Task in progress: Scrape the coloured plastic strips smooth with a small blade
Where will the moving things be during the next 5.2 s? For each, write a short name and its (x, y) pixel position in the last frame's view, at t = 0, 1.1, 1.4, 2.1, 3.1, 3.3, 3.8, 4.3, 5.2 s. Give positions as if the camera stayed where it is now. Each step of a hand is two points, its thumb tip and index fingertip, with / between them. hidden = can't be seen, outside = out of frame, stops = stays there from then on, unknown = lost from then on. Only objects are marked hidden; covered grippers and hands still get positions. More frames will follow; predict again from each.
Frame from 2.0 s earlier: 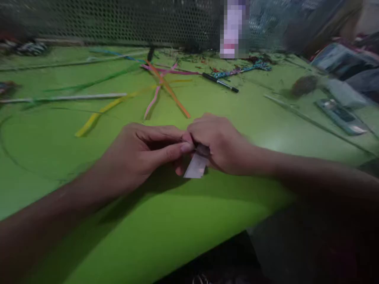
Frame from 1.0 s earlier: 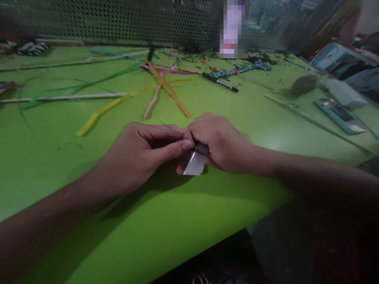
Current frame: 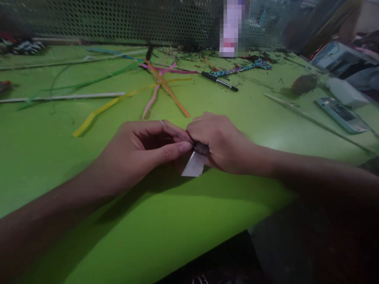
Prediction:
thin dark plastic strip: (175, 133) (175, 138) (175, 139) (176, 137) (174, 138) (175, 139) (176, 139) (177, 143) (179, 143)
left hand: (198, 149)/(194, 147) (195, 149)/(194, 150) (198, 148)/(195, 150) (195, 149)/(195, 151) (196, 149)/(196, 150) (197, 149)/(196, 149) (194, 149)/(193, 149) (193, 150)/(192, 153) (193, 151)/(190, 163)

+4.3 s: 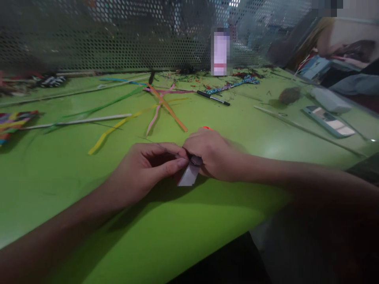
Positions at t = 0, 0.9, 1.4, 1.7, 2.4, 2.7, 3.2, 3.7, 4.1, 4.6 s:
utility knife with orange handle: (195, 163) (194, 161) (212, 155) (210, 156) (205, 150) (199, 154) (201, 156) (205, 137) (210, 112) (257, 51)
thin dark plastic strip: (176, 156) (177, 156) (159, 139) (164, 142) (180, 138) (183, 147) (185, 144) (191, 144) (199, 160) (202, 150)
left hand: (190, 162)/(189, 164) (189, 163)/(188, 173) (180, 150)/(177, 155) (182, 150)/(179, 156) (186, 149)/(183, 154) (185, 152)/(181, 159) (184, 159)/(184, 161) (192, 176)/(191, 178) (190, 201)/(194, 205) (189, 222)/(190, 225)
right hand: (190, 158)/(196, 163) (192, 157)/(195, 161) (189, 146)/(182, 150) (188, 150)/(182, 154) (190, 152)/(191, 153) (191, 155)/(193, 155) (194, 150)/(196, 155) (197, 135)/(200, 138) (205, 113)/(211, 112) (238, 51)/(240, 49)

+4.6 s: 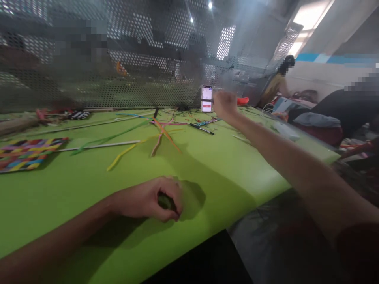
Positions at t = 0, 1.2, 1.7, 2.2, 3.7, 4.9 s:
utility knife with orange handle: (226, 102) (254, 114) (246, 107) (239, 98) (198, 144) (205, 135)
thin dark plastic strip: (191, 167) (178, 175) (179, 178) (175, 166) (167, 155) (175, 154)
left hand: (179, 219)/(180, 222) (176, 172)/(173, 172) (180, 177)/(176, 179) (175, 167)/(172, 167) (169, 150)/(170, 167) (174, 154)/(177, 158)
right hand: (214, 101)/(216, 100) (242, 120)/(246, 123) unknown

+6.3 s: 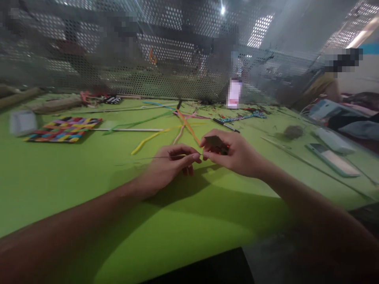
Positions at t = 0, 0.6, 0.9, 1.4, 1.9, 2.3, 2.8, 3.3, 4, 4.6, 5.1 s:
utility knife with orange handle: (217, 146) (215, 167) (210, 168) (209, 169) (208, 169) stops
thin dark plastic strip: (175, 156) (173, 159) (168, 163) (168, 164) (167, 165) (164, 168) (156, 176) stops
left hand: (202, 156)/(200, 160) (204, 160)/(202, 167) (205, 164)/(201, 171) (206, 164)/(204, 170) (206, 166)/(203, 169) (208, 165)/(205, 171) (210, 168)/(204, 172) (208, 168)/(205, 173) (210, 169)/(205, 173) stops
right hand: (202, 155)/(202, 150) (206, 166)/(214, 170) (203, 167)/(206, 174) (203, 168)/(202, 177) (203, 168)/(204, 175) (203, 169)/(204, 177) (202, 170)/(205, 176) (202, 171)/(210, 178) stops

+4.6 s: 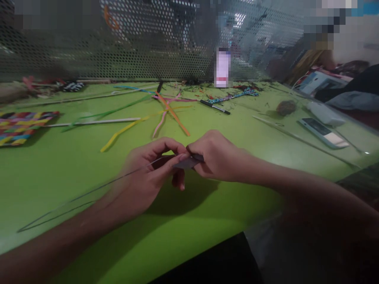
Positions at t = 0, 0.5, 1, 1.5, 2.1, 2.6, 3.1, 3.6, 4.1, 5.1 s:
thin dark plastic strip: (124, 177) (124, 177) (127, 171) (125, 177) (124, 177) (124, 179) (124, 178) (124, 178) (125, 181) (124, 184)

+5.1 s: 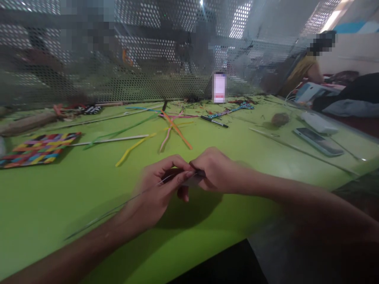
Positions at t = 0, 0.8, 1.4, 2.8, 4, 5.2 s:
utility knife with orange handle: (198, 175) (199, 172) (199, 173) (199, 172) (200, 173) (202, 164)
thin dark plastic strip: (139, 194) (138, 191) (139, 192) (139, 194) (140, 192) (140, 183)
left hand: (197, 170)/(194, 177) (194, 167)/(191, 168) (194, 167)/(194, 172) (196, 168)/(193, 173) (196, 167)/(194, 175) (195, 165)/(191, 171)
right hand: (196, 177)/(196, 182) (195, 173)/(196, 179) (194, 173)/(197, 180) (195, 173)/(201, 180) (195, 173)/(199, 180) (195, 166)/(203, 172)

